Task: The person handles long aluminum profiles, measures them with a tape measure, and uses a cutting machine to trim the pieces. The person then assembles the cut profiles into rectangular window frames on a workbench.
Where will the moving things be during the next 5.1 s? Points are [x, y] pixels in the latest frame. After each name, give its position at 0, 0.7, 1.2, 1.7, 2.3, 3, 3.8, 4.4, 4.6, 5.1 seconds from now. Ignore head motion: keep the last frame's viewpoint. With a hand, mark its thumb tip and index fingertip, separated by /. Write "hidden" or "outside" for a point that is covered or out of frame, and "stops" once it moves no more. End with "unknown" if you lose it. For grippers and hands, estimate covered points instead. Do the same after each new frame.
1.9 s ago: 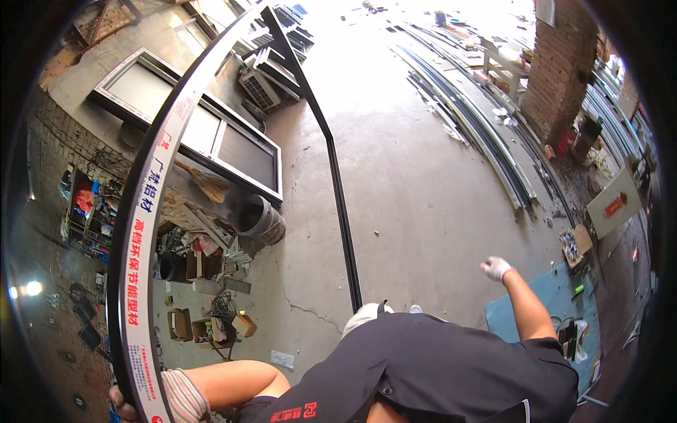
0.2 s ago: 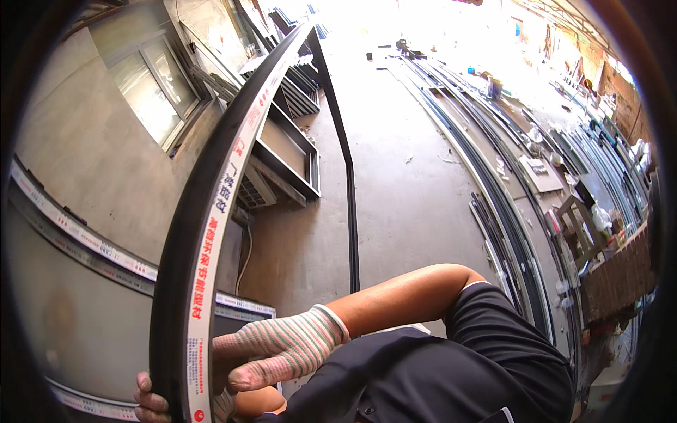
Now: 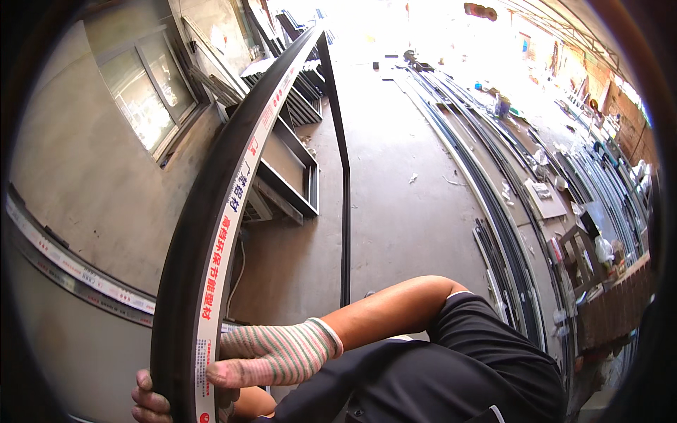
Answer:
large black aluminum window frame: [199, 264] [235, 173] [261, 139] [231, 166] [194, 196] [167, 211] [177, 203] [141, 259] stops
left hand: [157, 363]/[131, 372] [224, 143]/[214, 139] [242, 121]/[238, 116] [235, 124]/[221, 123] [201, 183]/[205, 185] [135, 257]/[141, 264] [129, 280]/[142, 289] [176, 287]/[185, 291] [287, 324]/[289, 334] [422, 283]/[430, 282]
right hand: [221, 375]/[183, 376] [257, 119]/[241, 138] [271, 107]/[255, 120] [249, 104]/[240, 116] [222, 117]/[216, 127] [188, 148]/[185, 152] [187, 154]/[185, 168] [224, 178]/[223, 187] [288, 208]/[288, 213] [304, 225]/[303, 226]

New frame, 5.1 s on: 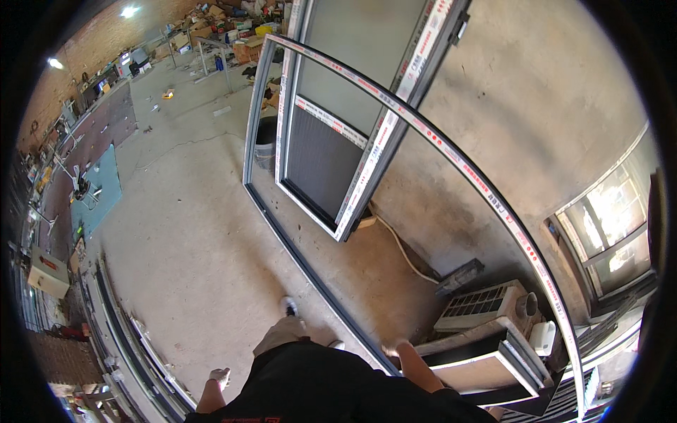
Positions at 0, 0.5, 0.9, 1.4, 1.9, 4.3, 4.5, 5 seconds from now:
left hand: [231, 369]/[228, 373] [210, 318]/[212, 320] [140, 291]/[141, 294] [137, 295]/[136, 299] [134, 253]/[136, 258] [90, 143]/[90, 145] [85, 130]/[86, 132] [92, 125]/[92, 128]
right hand: [385, 349]/[386, 348] [320, 289]/[320, 290] [274, 287]/[283, 287] [211, 212]/[215, 214] [165, 163]/[173, 163] [124, 106]/[126, 107] [122, 112]/[124, 113] [122, 93]/[124, 93]

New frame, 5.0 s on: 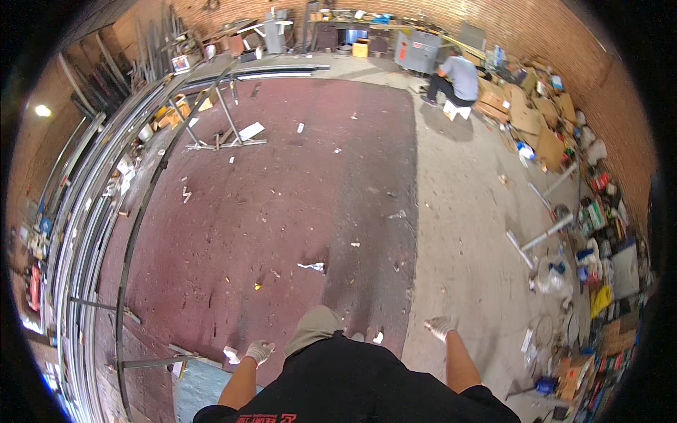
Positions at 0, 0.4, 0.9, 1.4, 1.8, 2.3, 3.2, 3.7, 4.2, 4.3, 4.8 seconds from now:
left hand: [272, 346]/[271, 348] [271, 281]/[272, 283] [281, 169]/[284, 170] [296, 164]/[295, 167] [300, 99]/[298, 102] [327, 82]/[323, 88] [294, 60]/[292, 63] [293, 63]/[292, 67] [262, 65]/[262, 69] [253, 64]/[253, 67] [242, 66]/[243, 67]
right hand: [424, 326]/[428, 329] [426, 270]/[427, 273] [407, 224]/[407, 230] [394, 117]/[397, 125] [387, 125]/[391, 132] [399, 96]/[399, 101] [357, 66]/[360, 69] [319, 47]/[323, 50] [305, 54]/[307, 55] [301, 53]/[302, 54] [268, 55]/[272, 55]

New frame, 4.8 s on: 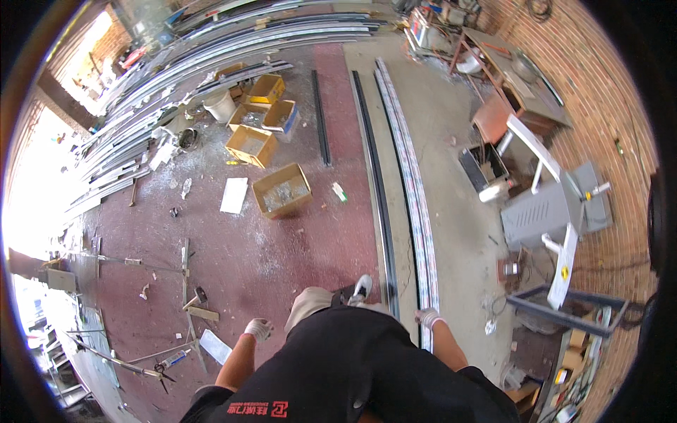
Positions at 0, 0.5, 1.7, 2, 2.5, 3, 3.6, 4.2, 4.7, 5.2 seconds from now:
black aluminum profile with marked label film: [322, 114] [322, 114] [322, 114] [323, 118] [322, 112] [333, 69] [337, 62] [325, 44] [320, 37] [323, 42]
black aluminum profile with label film: [318, 115] [318, 115] [318, 115] [320, 120] [325, 112] [330, 71] [334, 64] [328, 43] [317, 38] [320, 43]
left hand: [271, 323]/[273, 326] [286, 257]/[286, 259] [299, 120]/[291, 122] [276, 121]/[271, 124] [279, 119]/[274, 123] [272, 108]/[270, 113] [272, 68]/[270, 73] [325, 56]/[317, 66] [323, 60]/[319, 67] [320, 40]/[328, 35]
right hand: [413, 312]/[417, 319] [415, 212]/[420, 219] [339, 127]/[340, 130] [323, 143]/[337, 141] [323, 131]/[332, 135] [338, 69]/[338, 74] [348, 68]/[347, 74] [331, 46]/[341, 55] [316, 37]/[332, 40] [314, 38]/[321, 46]

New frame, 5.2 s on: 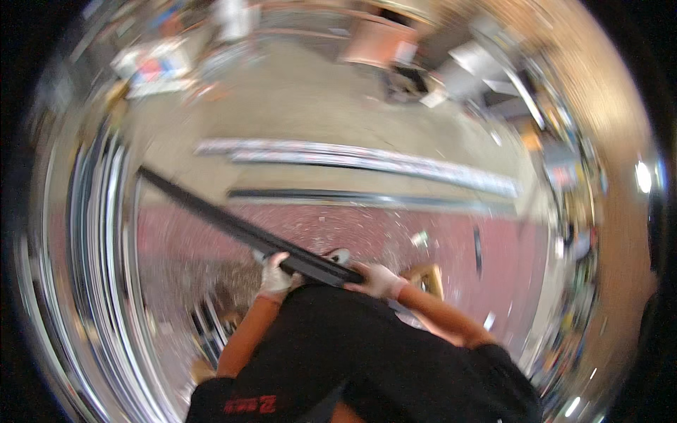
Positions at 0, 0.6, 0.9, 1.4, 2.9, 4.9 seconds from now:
black aluminum profile with marked label film: [307, 265] [441, 252] [464, 257] [518, 263] [526, 355] hidden
black aluminum profile with label film: [304, 271] [446, 255] [468, 259] [524, 262] [531, 352] hidden
left hand: [302, 271]/[290, 255] [448, 256]/[441, 260] [467, 248]/[459, 254] [525, 265]/[515, 270] [542, 351]/[535, 357] [542, 405]/[543, 410]
right hand: [350, 288]/[355, 270] [445, 274]/[441, 262] [457, 292]/[455, 285] [503, 284]/[497, 286] [528, 359]/[522, 359] unknown

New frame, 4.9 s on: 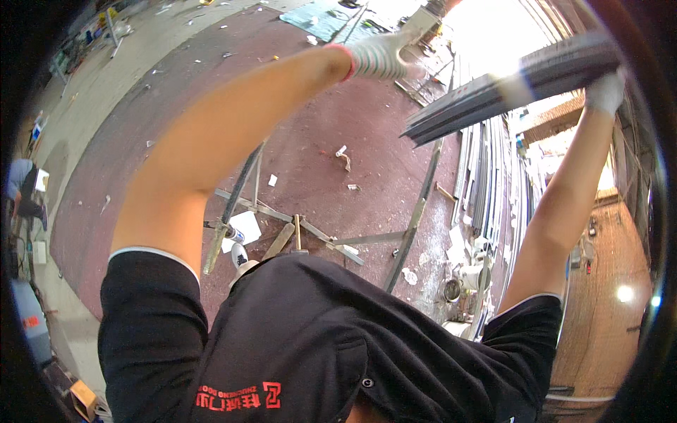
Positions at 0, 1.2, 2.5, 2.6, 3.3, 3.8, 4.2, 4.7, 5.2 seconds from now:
black aluminum profile with marked label film: hidden [337, 193] [339, 203] [339, 203] [335, 200] [332, 184] [338, 176] [349, 167] [342, 170]
black aluminum profile with label film: hidden [335, 199] [323, 243] [321, 247] [312, 236] stops
left hand: [425, 79]/[419, 36] [242, 173]/[254, 154] [225, 201]/[240, 180] [227, 205]/[238, 186] [202, 245]/[193, 227] [194, 306]/[179, 293] [184, 307]/[173, 294] [174, 327]/[166, 319] [197, 330]/[190, 326]

